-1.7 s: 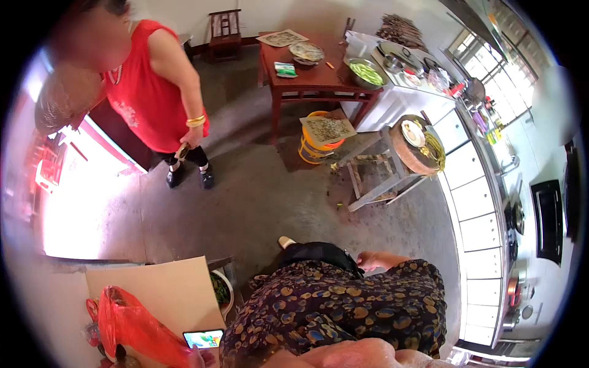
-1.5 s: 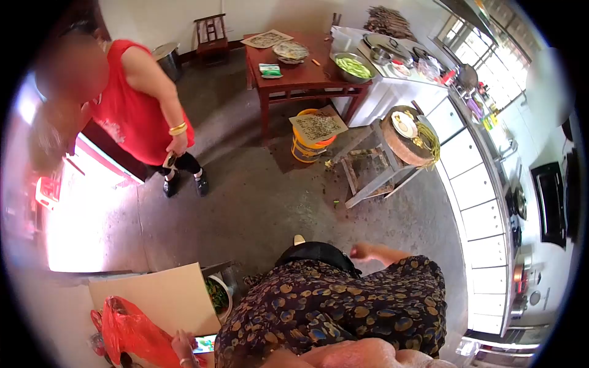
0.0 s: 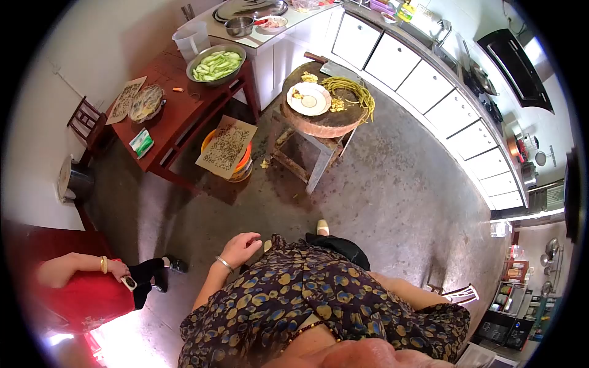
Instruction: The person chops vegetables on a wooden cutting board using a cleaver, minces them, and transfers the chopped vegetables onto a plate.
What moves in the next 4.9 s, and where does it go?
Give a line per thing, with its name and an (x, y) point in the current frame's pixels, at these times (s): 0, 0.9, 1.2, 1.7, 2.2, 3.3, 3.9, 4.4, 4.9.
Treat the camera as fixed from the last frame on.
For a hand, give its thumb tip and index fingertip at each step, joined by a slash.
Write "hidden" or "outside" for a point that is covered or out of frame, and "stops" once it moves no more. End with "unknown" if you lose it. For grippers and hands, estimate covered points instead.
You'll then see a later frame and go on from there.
white plate with pink scalloped rim: (309, 98) (309, 98) (309, 98) (309, 98) (309, 98) (306, 96) (279, 92) (250, 115) (249, 126)
left hand: (260, 243)/(257, 237) (370, 130)/(368, 131) (373, 84)/(371, 85) (369, 65)/(365, 67) (363, 71)/(360, 73) (313, 105)/(315, 111) (290, 101)/(292, 103) (258, 125)/(260, 126) (256, 137)/(258, 137)
right hand: (356, 286)/(354, 281) (438, 208)/(433, 209) (437, 152)/(433, 154) (421, 85)/(419, 86) (404, 55)/(403, 56) (315, 28)/(315, 28) (268, 91)/(269, 94) (253, 130)/(253, 132) (243, 130)/(243, 133)

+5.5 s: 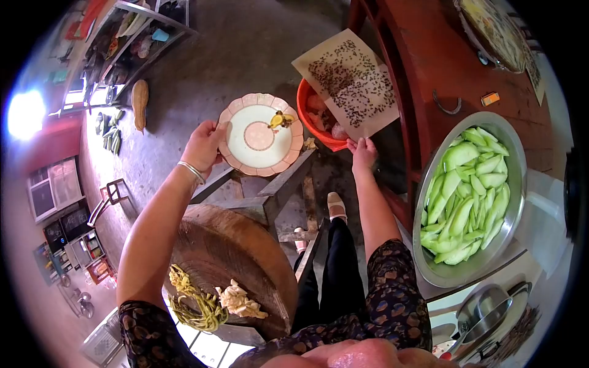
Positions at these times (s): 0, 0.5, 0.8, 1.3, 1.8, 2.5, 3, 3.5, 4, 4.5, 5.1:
white plate with pink scalloped rim: (260, 135) (269, 134) (278, 133) (285, 131) (202, 165) (172, 272) (180, 263) stops
cleaver with wooden handle: (244, 334) (244, 334) (244, 334) (244, 334) (244, 334) (244, 334) (244, 334) (240, 336) (256, 367) (236, 348) (230, 345)
bunch of long green beans: (200, 310) (200, 310) (200, 310) (200, 310) (200, 310) (200, 310) (200, 310) (198, 291) (204, 298) (200, 311) (198, 322)
left hand: (226, 123)/(226, 130) (241, 123)/(239, 125) (251, 122)/(245, 119) (261, 124)/(253, 117) (169, 170)/(174, 163) (156, 270)/(156, 263) (169, 289)/(172, 285) (234, 299)/(218, 286) (231, 306)/(230, 301) (237, 322)/(224, 315) (228, 332)/(217, 322)
right hand: (362, 136)/(359, 134) (353, 154)/(353, 147) (307, 140)/(291, 130) (325, 126)/(320, 110) (331, 170)/(332, 165) (264, 363)/(265, 363) outside/(259, 367) (274, 349)/(247, 339) outside (265, 366)/(266, 363) (262, 365)/(259, 363)

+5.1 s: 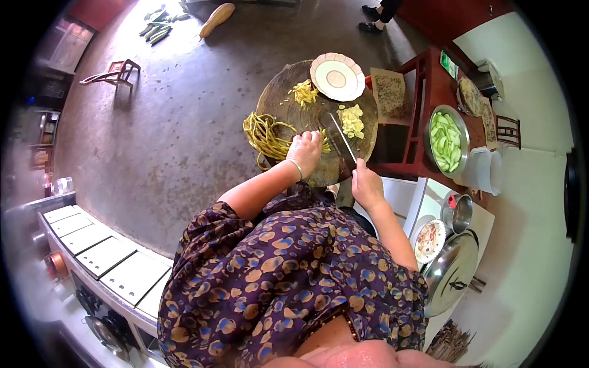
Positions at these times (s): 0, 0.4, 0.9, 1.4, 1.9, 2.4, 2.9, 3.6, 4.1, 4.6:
cleaver with wooden handle: (342, 140) (339, 140) (335, 140) (328, 143) (333, 144) (339, 146) (334, 146) (340, 148) (326, 141) (337, 151)
right hand: (352, 176)/(358, 166) (352, 177)/(356, 167) (351, 177)/(354, 166) (348, 174)/(349, 167) (352, 179)/(352, 171) (354, 183)/(356, 174) (353, 182)/(353, 172) (355, 187)/(356, 178) (346, 178)/(346, 170) (353, 190)/(354, 179)

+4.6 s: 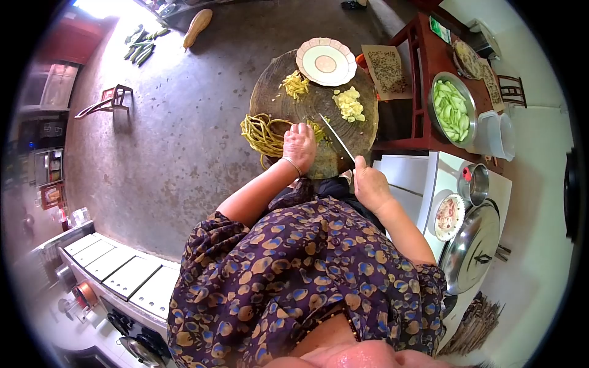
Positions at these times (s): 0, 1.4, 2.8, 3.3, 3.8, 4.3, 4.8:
cleaver with wooden handle: (338, 139) (330, 140) (328, 142) (328, 142) (330, 149) (326, 145) (330, 150)
left hand: (317, 146)/(307, 126) (311, 145)/(307, 136) (309, 145)/(304, 133) (309, 147)/(304, 139) (310, 149)/(303, 133) (305, 148)/(303, 140) (308, 150)/(300, 134)
right hand: (361, 177)/(360, 166) (358, 175)/(357, 165) (352, 175)/(352, 166) (352, 177)/(352, 167) (352, 180)/(353, 172) stops

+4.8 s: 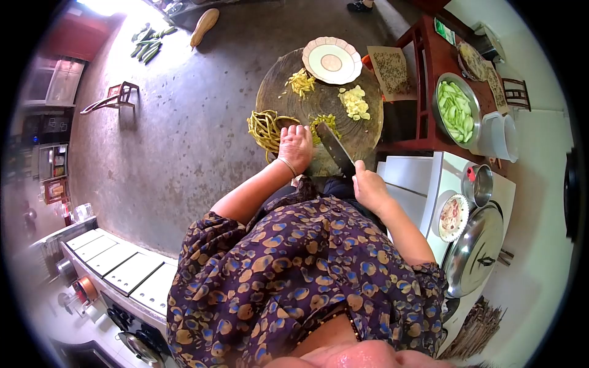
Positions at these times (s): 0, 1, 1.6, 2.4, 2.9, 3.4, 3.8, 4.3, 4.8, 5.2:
cleaver with wooden handle: (335, 147) (330, 142) (318, 135) (324, 147) (316, 146) (328, 134) (323, 138) (322, 139) (317, 133) (320, 140)
left hand: (313, 147)/(305, 131) (310, 146)/(302, 135) (304, 146)/(303, 141) (305, 150)/(301, 141) (300, 149)/(296, 142) (305, 139)/(302, 131) (311, 144)/(299, 131) (303, 146)/(298, 136) (299, 143)/(298, 135) (298, 145)/(298, 136)
right hand: (353, 177)/(358, 169) (352, 177)/(354, 169) (342, 170)/(342, 161) (344, 179)/(348, 171) (341, 181)/(340, 171) (340, 169)/(348, 161) (341, 171)/(346, 164) (344, 171)/(347, 164) (339, 167)/(339, 157) (344, 172)/(345, 164)

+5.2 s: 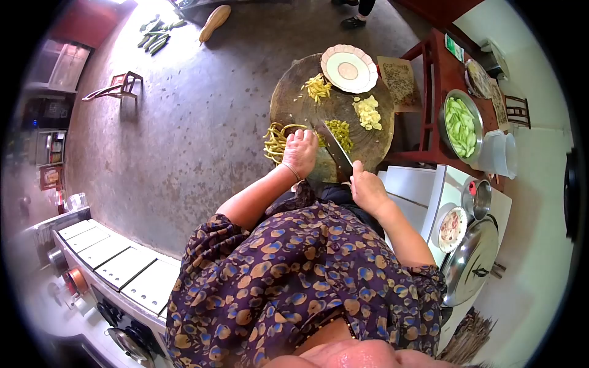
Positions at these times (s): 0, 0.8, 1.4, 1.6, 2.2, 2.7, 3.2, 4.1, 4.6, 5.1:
cleaver with wooden handle: (335, 146) (338, 144) (330, 148) (331, 148) (336, 149) (321, 140) (328, 150) (331, 149) (314, 141) (325, 150)
left hand: (311, 150)/(312, 141) (314, 147)/(309, 132) (315, 149)/(306, 130) (314, 153)/(306, 136) (312, 151)/(306, 137) (313, 152)/(308, 138) (313, 154)/(303, 136) (304, 154)/(299, 142) (303, 156)/(302, 144) (304, 154)/(297, 141)
right hand: (356, 180)/(358, 172) (354, 177)/(359, 172) (351, 182)/(354, 174) (351, 181)/(355, 173) (352, 181)/(356, 174) (342, 172)/(342, 163) (350, 182)/(352, 173) (351, 183)/(353, 175) (340, 172)/(339, 163) (348, 182)/(349, 173)

